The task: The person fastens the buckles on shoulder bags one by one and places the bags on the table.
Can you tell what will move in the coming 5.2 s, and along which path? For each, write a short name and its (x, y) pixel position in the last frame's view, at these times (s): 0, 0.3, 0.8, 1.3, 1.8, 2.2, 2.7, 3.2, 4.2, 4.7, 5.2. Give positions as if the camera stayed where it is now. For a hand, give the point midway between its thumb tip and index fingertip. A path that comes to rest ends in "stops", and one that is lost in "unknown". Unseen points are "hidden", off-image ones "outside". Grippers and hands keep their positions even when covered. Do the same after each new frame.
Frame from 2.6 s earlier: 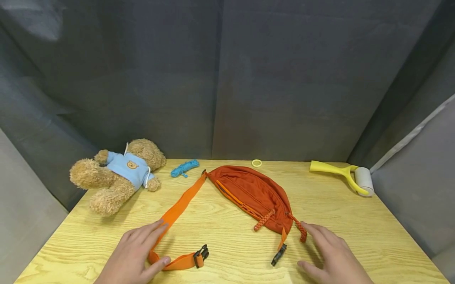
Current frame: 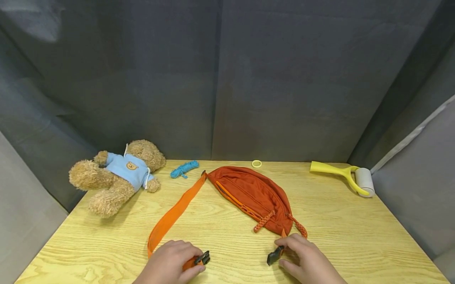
left hand: (212, 260) (214, 261) (217, 260) (218, 257) (220, 256) (222, 256) (224, 257) (227, 258) (233, 258) stops
right hand: (281, 250) (281, 249) (281, 251) (276, 254) (272, 255) (267, 256) (262, 256) (258, 257) (250, 257) stops

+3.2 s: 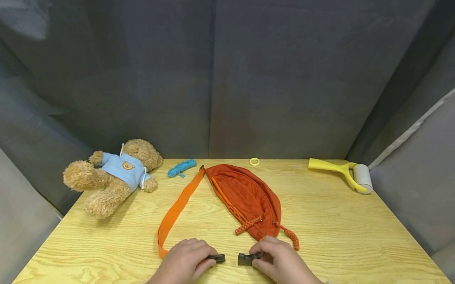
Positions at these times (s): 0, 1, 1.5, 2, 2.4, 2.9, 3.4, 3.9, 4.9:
right hand: (255, 256) (247, 256) (246, 257) (244, 257) (243, 257) (242, 256) (245, 253) (248, 256) (248, 257)

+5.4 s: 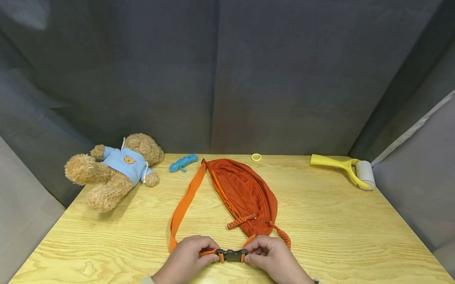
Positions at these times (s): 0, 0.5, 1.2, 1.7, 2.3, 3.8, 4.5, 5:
left hand: (228, 252) (228, 254) (229, 254) (232, 254) (232, 256) (229, 255) (223, 251) (211, 247)
right hand: (250, 252) (250, 252) (249, 252) (249, 251) (250, 251) (253, 252) (256, 251) (259, 252)

